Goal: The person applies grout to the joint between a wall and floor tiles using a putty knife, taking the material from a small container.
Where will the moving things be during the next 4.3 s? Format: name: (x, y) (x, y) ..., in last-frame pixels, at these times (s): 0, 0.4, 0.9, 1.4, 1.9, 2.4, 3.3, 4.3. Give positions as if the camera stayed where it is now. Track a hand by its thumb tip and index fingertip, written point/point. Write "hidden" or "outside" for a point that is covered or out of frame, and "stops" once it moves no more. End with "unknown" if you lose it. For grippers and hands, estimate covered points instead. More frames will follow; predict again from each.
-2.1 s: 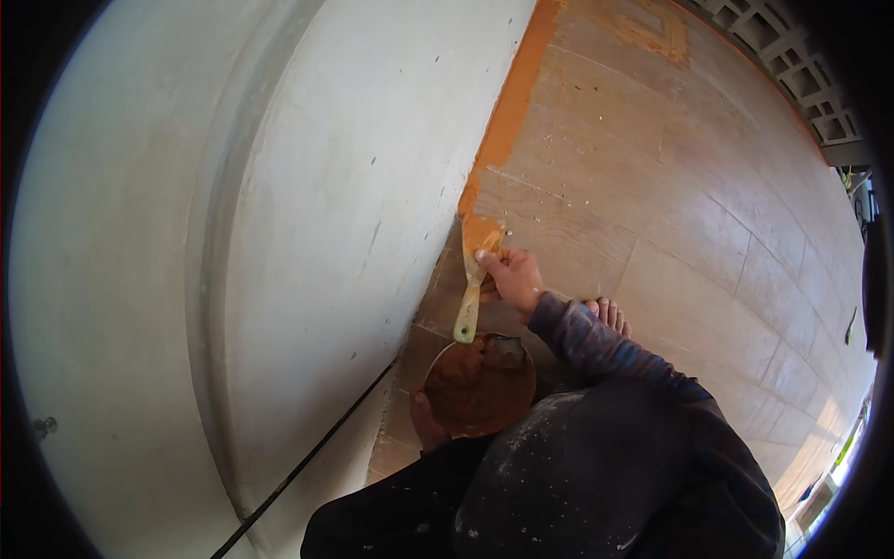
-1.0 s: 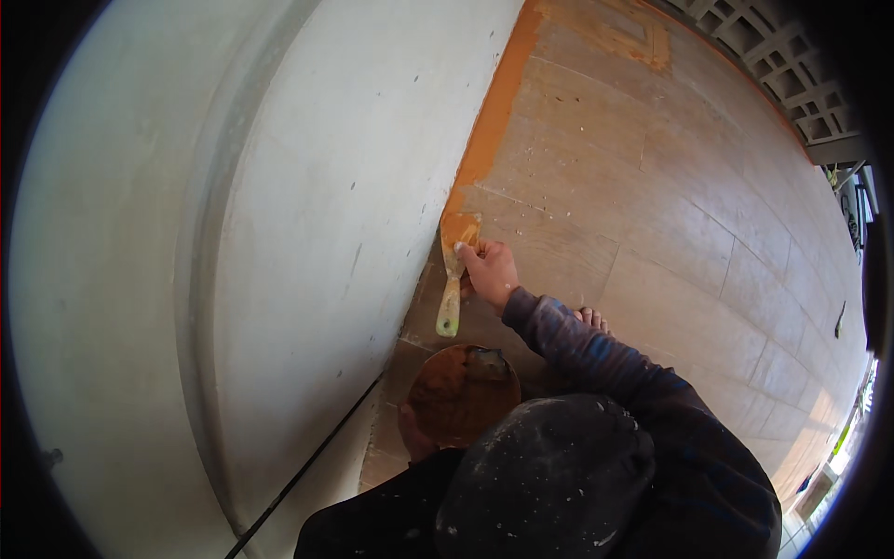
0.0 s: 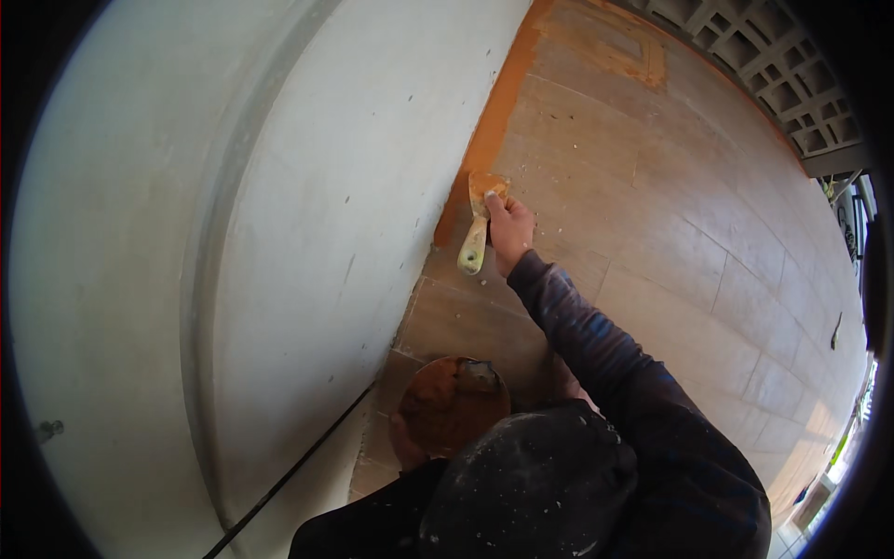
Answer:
putty knife with green handle: (481, 217) (461, 261) (459, 214) (453, 273) (482, 198) (450, 236) (467, 239) (499, 149)
round container of orange grout: (454, 407) (452, 402) (446, 385) (443, 379) (456, 405) (452, 409) (420, 451) (444, 433)
left hand: (389, 405)/(416, 395) (396, 382)/(421, 372) (404, 342)/(429, 335) (400, 349)/(426, 341) (392, 408)/(419, 397) (389, 416)/(415, 405) (366, 495)/(382, 461) (382, 450)/(399, 428)
right hand: (486, 195)/(480, 207) (462, 233)/(465, 250) (473, 191)/(478, 213) (459, 248)/(461, 266) (492, 180)/(488, 186) (463, 209)/(465, 221) (467, 214)/(464, 222) (499, 135)/(499, 140)

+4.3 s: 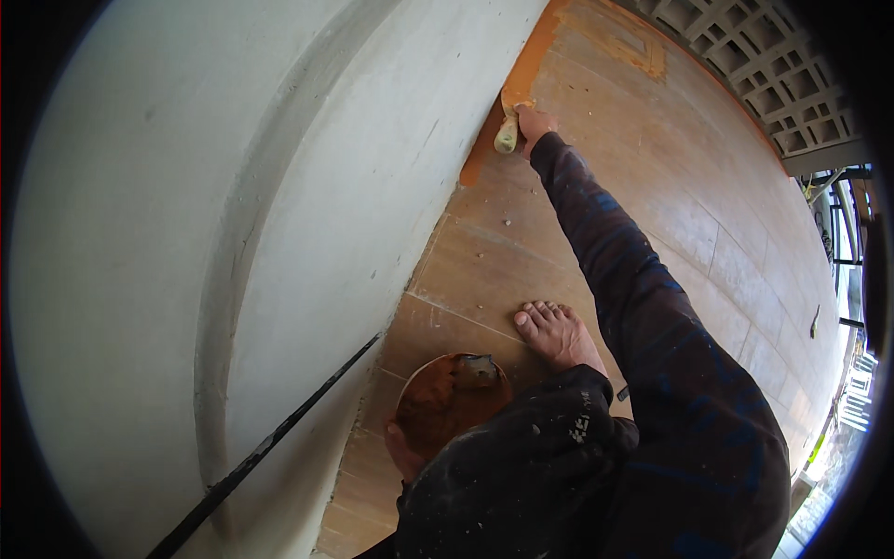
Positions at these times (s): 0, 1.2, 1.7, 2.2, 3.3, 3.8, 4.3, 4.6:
putty knife with green handle: (511, 119) (494, 179) (508, 140) (537, 142) (548, 135) (516, 114) (490, 169) (508, 159)
right hand: (513, 106)/(511, 112) (500, 152)/(497, 162) (512, 124)/(507, 132) (535, 135)/(529, 146) (556, 126)/(555, 135) (520, 101)/(518, 105) (492, 151)/(497, 154) (513, 141)/(522, 145)

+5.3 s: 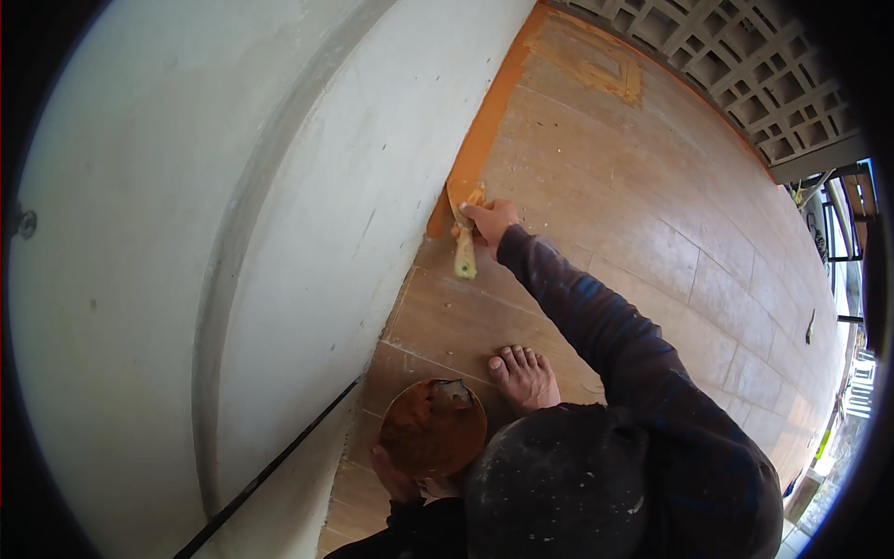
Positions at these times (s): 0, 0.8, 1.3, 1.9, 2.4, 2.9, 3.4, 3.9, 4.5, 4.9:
putty knife with green handle: (464, 226) (470, 230) (509, 308) (536, 390) (560, 382) (558, 396) (549, 342) (613, 351) (547, 380) (539, 317)
round container of orange grout: (434, 428) (440, 426) (438, 406) (487, 325) (464, 313) (475, 310) (476, 299) (471, 304) (491, 329) (475, 375)
left hand: (376, 449)/(388, 435) (378, 446)/(396, 427) (382, 417)/(396, 396) (400, 322)/(425, 294) (388, 333)/(405, 302) (401, 325)/(420, 305) (399, 328)/(417, 302) (400, 329)/(417, 304) (421, 343)/(433, 319) (410, 385)/(431, 369)
right hand: (471, 202)/(473, 208) (468, 210)/(466, 216) (506, 299)/(500, 305) (547, 408)/(539, 359) (569, 374)/(550, 391) (561, 393)/(561, 414) (565, 379)/(544, 341) (627, 366)/(616, 365) (572, 389)/(572, 398) (556, 322)/(539, 337)

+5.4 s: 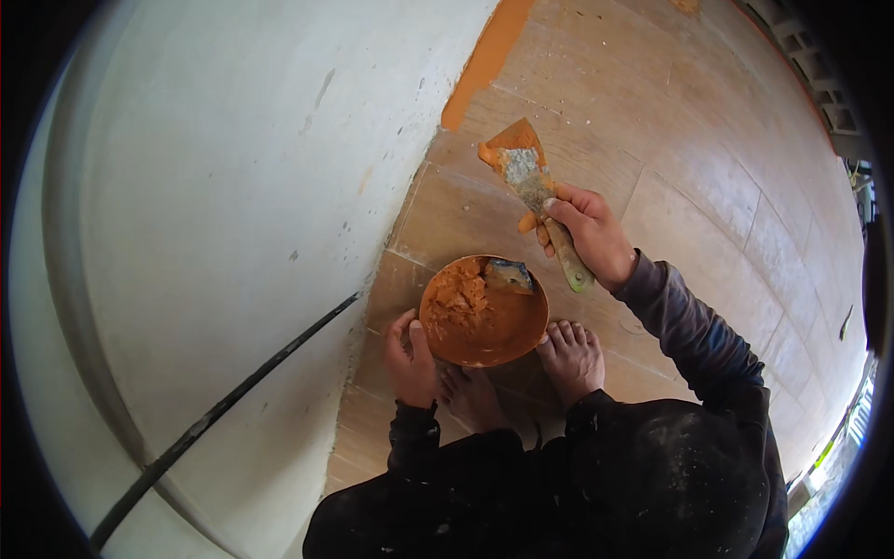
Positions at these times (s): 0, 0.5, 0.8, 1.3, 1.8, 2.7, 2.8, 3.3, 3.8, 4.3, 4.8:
putty knife with green handle: (538, 200) (492, 138) (455, 140) (505, 146) (479, 132) (473, 137) (460, 139) (431, 198) (446, 131) (471, 132) (464, 180)
left hand: (413, 324)/(413, 312) (410, 320)/(407, 304) (394, 332)/(390, 318) (386, 348)/(382, 332) (394, 347)/(392, 332) (394, 352)/(391, 337) (389, 358)/(387, 343) stops
right hand: (551, 202)/(525, 203) (493, 155)/(474, 162) (455, 152)/(448, 128) (538, 170)/(521, 139) (525, 156)/(496, 124) (475, 119)/(466, 132) (469, 121)/(458, 139) (441, 179)/(437, 203) (453, 113)/(447, 132) (476, 113)/(465, 130) (466, 152)/(455, 173)

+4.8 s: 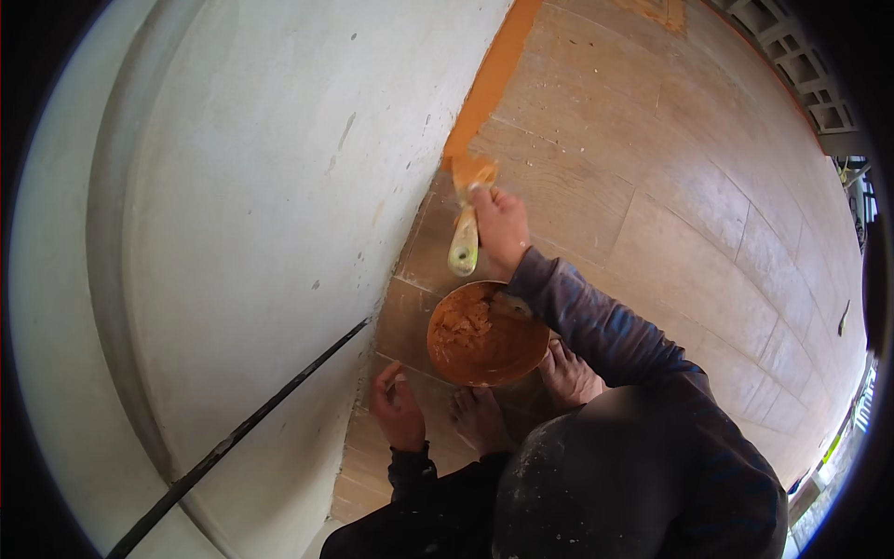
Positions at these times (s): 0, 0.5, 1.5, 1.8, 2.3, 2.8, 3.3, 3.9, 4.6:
putty knife with green handle: (469, 210) (466, 163) (443, 206) (434, 225) (503, 272) (548, 162) (491, 156) (519, 135) (518, 92)
left hand: (398, 380)/(396, 366) (398, 379)/(397, 367) (400, 378)/(398, 364) (402, 377)/(400, 362) (425, 362)/(414, 343) (433, 354)/(430, 335) (434, 358)/(434, 337) (424, 355)/(412, 340) (442, 378)/(439, 364)
right hand: (471, 183)/(461, 202) (472, 143)/(468, 163) (446, 186)/(444, 205) (438, 207)/(434, 224) (500, 260)/(495, 270) (544, 150)/(541, 164) (484, 148)/(477, 150) (518, 153)/(530, 154) (542, 91)/(527, 88)

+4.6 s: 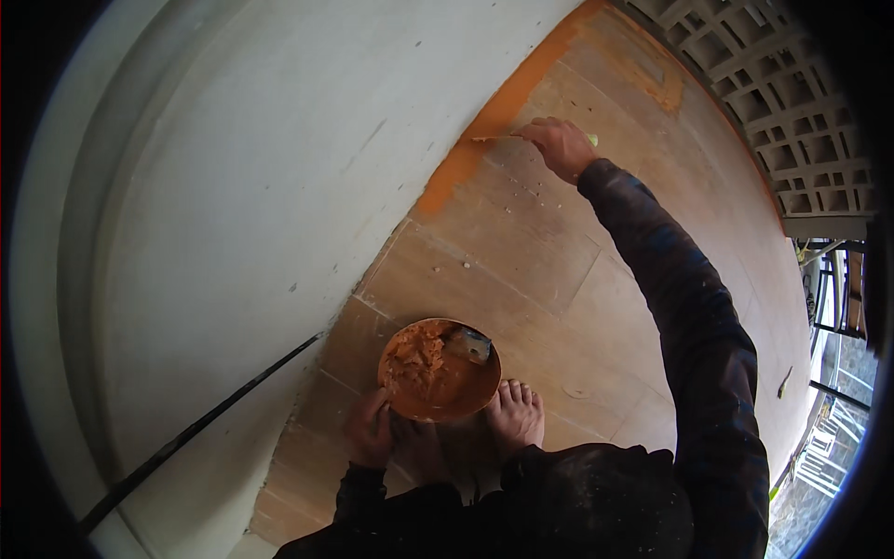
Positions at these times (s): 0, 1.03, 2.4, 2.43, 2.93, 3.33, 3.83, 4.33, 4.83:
putty knife with green handle: (511, 137) (530, 190) (521, 220) (533, 237) (491, 381) (513, 402) (517, 393) (503, 411) (466, 315)
left hand: (384, 407)/(383, 392) (388, 417)/(391, 405) (385, 414)/(378, 401) (386, 412)/(378, 399) (382, 367)/(380, 352) (376, 363)/(377, 350) (384, 369)/(385, 350) (390, 368)/(397, 346) (388, 377)/(391, 356)
right hand: (534, 141)/(520, 135) (552, 214)/(538, 207) (546, 240)/(531, 232) (550, 253)/(535, 243) (526, 390)/(493, 379) (549, 399)/(513, 399) (552, 407)/(532, 395) (532, 415)/(521, 411) (479, 317)/(461, 345)

